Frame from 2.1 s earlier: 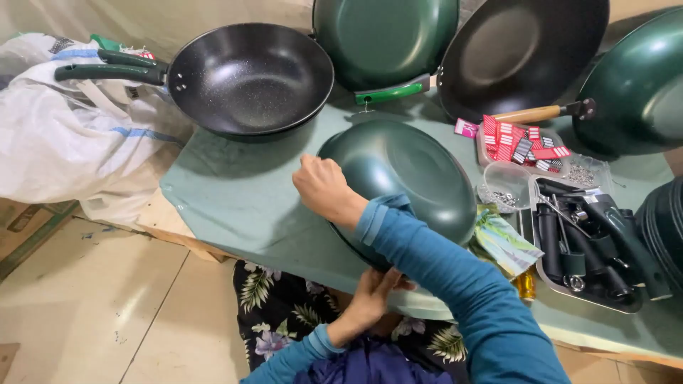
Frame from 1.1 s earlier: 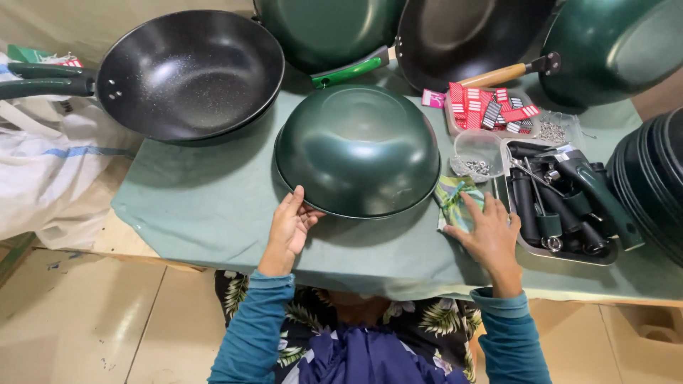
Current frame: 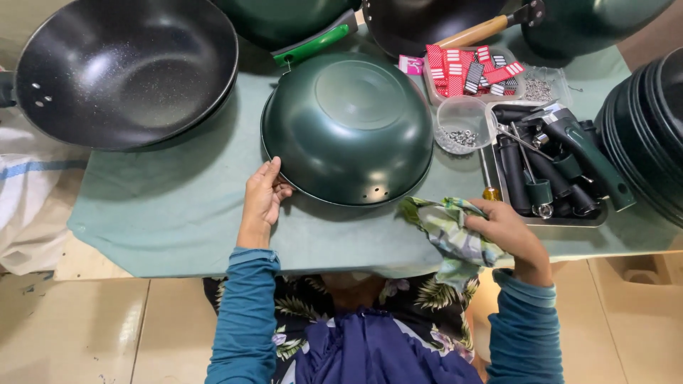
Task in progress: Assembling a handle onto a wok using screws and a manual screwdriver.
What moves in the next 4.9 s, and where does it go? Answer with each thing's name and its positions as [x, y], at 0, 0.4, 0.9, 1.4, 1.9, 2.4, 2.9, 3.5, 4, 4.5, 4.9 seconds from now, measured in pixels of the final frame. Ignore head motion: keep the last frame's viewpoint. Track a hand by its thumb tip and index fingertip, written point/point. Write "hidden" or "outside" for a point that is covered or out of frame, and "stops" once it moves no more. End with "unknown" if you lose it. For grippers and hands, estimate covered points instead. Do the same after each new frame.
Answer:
green patterned cloth: [454, 235] [422, 203] [429, 207] [373, 220] [371, 223] [361, 220] [360, 217] [360, 216] [361, 216] [366, 223] [363, 218]
left hand: [278, 159]/[281, 166] [276, 161]/[277, 161] [275, 162]/[276, 161] [276, 163]/[278, 159] [277, 161]/[283, 155] [277, 161]/[271, 146] [279, 159]/[270, 142] [279, 158]/[272, 143] [278, 162]/[267, 149] [317, 176]/[314, 156] [414, 201]/[430, 195]
right hand: [465, 222]/[454, 212] [438, 200]/[440, 185] [431, 226]/[427, 202] [377, 221]/[385, 216] [384, 221]/[388, 215] [368, 216]/[373, 212] [365, 215]/[370, 212] [366, 214]/[371, 210] [366, 216]/[370, 211] [369, 213]/[372, 207] [413, 197]/[407, 197]

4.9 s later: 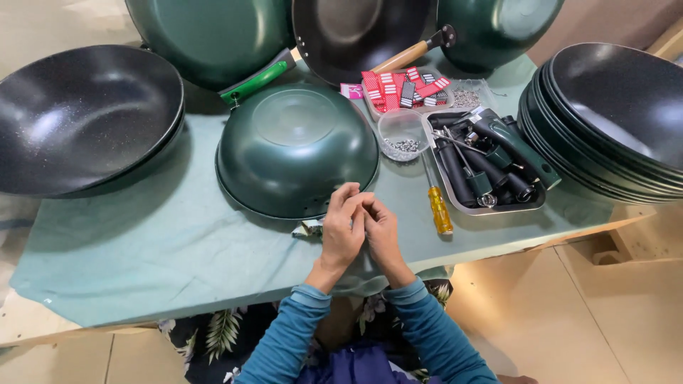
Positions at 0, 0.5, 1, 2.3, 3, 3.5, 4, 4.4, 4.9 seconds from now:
dark wok handle with metal bracket: [514, 146] [514, 146] [507, 136] [298, 125] [303, 137] stops
left hand: [357, 204]/[369, 196] [444, 175]/[453, 164] [460, 174]/[461, 156] [284, 117]/[285, 112] [408, 143]/[412, 125] [398, 146]/[394, 145] [399, 153]/[394, 145] [396, 144]/[395, 136] [392, 141]/[394, 135]
right hand: [356, 202]/[351, 202] [489, 153]/[489, 146] [514, 156]/[524, 137] [301, 148]/[305, 123] [405, 146]/[403, 145] [398, 137]/[401, 139] [400, 139]/[398, 139] [399, 149]/[400, 147] [400, 132]/[395, 128]

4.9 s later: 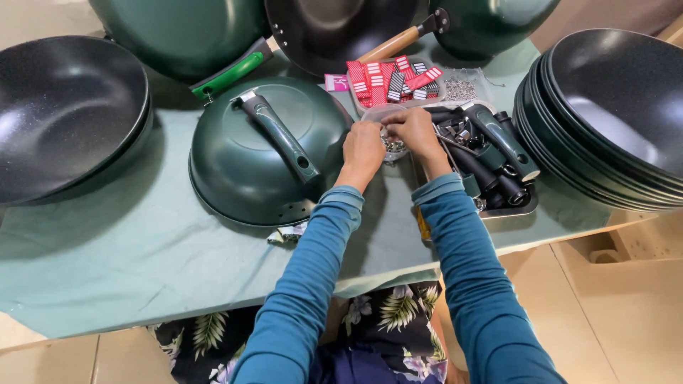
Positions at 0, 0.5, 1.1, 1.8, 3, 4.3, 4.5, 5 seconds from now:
dark green wok with three rim holes: [272, 151] [272, 151] [272, 151] [272, 151] [272, 151] [271, 173] stops
dark wok handle with metal bracket: [279, 137] [279, 137] [279, 137] [279, 137] [319, 177] [318, 300] stops
left hand: [375, 140]/[378, 133] [375, 139]/[380, 130] [374, 139]/[379, 130] [374, 146]/[387, 133] [272, 231]/[267, 226] [254, 237]/[277, 243] [282, 245]/[285, 236] [287, 241]/[288, 238]
right hand: [385, 128]/[381, 124] [395, 124]/[389, 116] [395, 127]/[394, 126] [384, 102]/[383, 102] [337, 224]/[316, 221] [330, 342]/[308, 341] [329, 340]/[307, 340] [326, 337]/[304, 339]

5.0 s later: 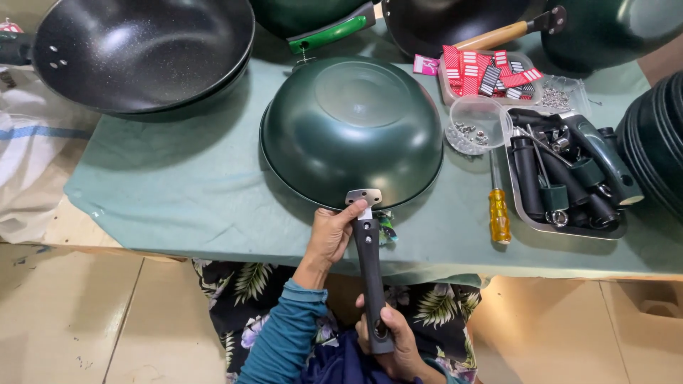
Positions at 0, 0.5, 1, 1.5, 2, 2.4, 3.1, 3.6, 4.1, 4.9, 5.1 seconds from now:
dark green wok with three rim holes: [351, 133] [351, 132] [353, 133] [352, 132] [352, 132] [352, 133] [353, 132] [353, 130] [353, 131] [355, 117] [355, 117]
dark wok handle with metal bracket: [371, 271] [371, 271] [371, 271] [368, 271] [366, 270] [364, 271] [371, 269] [370, 269] [369, 269] [379, 255] [379, 253]
left hand: [364, 203]/[364, 201] [364, 202]/[363, 196] [364, 203]/[363, 196] [362, 203]/[363, 201] [362, 203]/[361, 199] [362, 202]/[361, 201] [368, 203]/[361, 194] [367, 203]/[362, 194] [366, 203]/[360, 195] [371, 180]/[367, 175] [372, 179]/[367, 174]
right hand: [383, 306]/[357, 303] [383, 305]/[355, 301] [383, 305]/[356, 303] [379, 305]/[352, 303] [376, 306]/[349, 303] [382, 298]/[353, 291] [444, 239]/[444, 199] [450, 221]/[450, 186] [468, 203]/[455, 189] [454, 201]/[442, 187] [450, 195]/[436, 186]

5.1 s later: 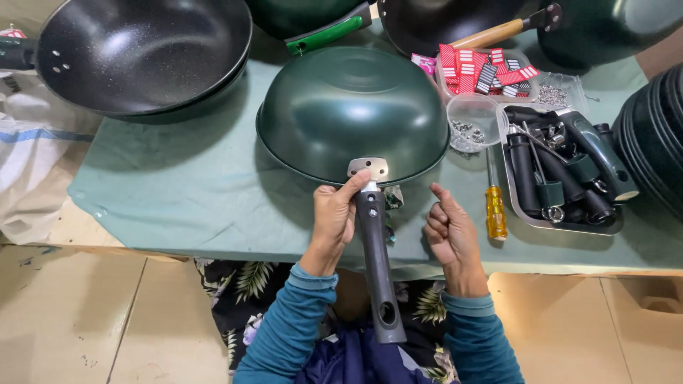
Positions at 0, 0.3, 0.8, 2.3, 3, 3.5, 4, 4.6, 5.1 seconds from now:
green patterned cloth: [394, 203] [395, 195] [401, 216] [478, 184] stops
dark wok handle with metal bracket: [377, 251] [377, 250] [374, 249] [363, 260] [368, 243] [374, 247] stops
left hand: [369, 177]/[364, 172] [370, 173]/[365, 167] [368, 175]/[362, 169] [359, 187]/[352, 178] [362, 165]/[357, 157] [370, 166]/[363, 160] stops
right hand: [447, 192]/[433, 183] [377, 196]/[382, 172] [400, 197]/[407, 179] [384, 188]/[382, 185] [372, 164]/[379, 159] [373, 173]/[382, 166] [374, 175]/[376, 165] stops

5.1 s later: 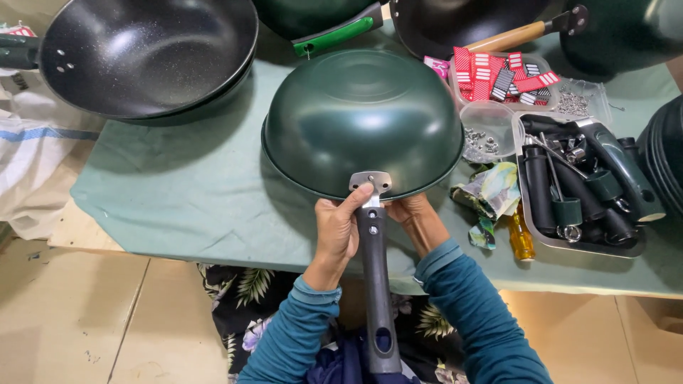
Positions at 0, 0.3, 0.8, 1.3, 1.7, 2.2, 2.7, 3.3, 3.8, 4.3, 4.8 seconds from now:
dark green wok with three rim holes: [363, 125] [362, 124] [358, 123] [355, 122] [350, 123] [342, 125] [344, 125] [348, 124] stops
dark wok handle with metal bracket: [376, 270] [372, 267] [365, 262] [357, 257] [342, 260] [336, 261] [343, 260] [350, 261] stops
left hand: [375, 186]/[367, 176] [368, 185]/[361, 175] [367, 190]/[361, 181] [358, 192]/[354, 184] [346, 190]/[341, 197] [342, 192]/[336, 206] [347, 190]/[343, 205] [354, 191]/[353, 196] stops
right hand: [375, 186]/[379, 173] [380, 182]/[386, 175] [377, 175]/[383, 175] [369, 174]/[378, 173] [367, 186]/[367, 186] [357, 240]/[361, 252] [369, 206]/[364, 187] [361, 184]/[352, 181] [366, 180]/[354, 180] [406, 167]/[400, 152] [417, 187]/[421, 141]

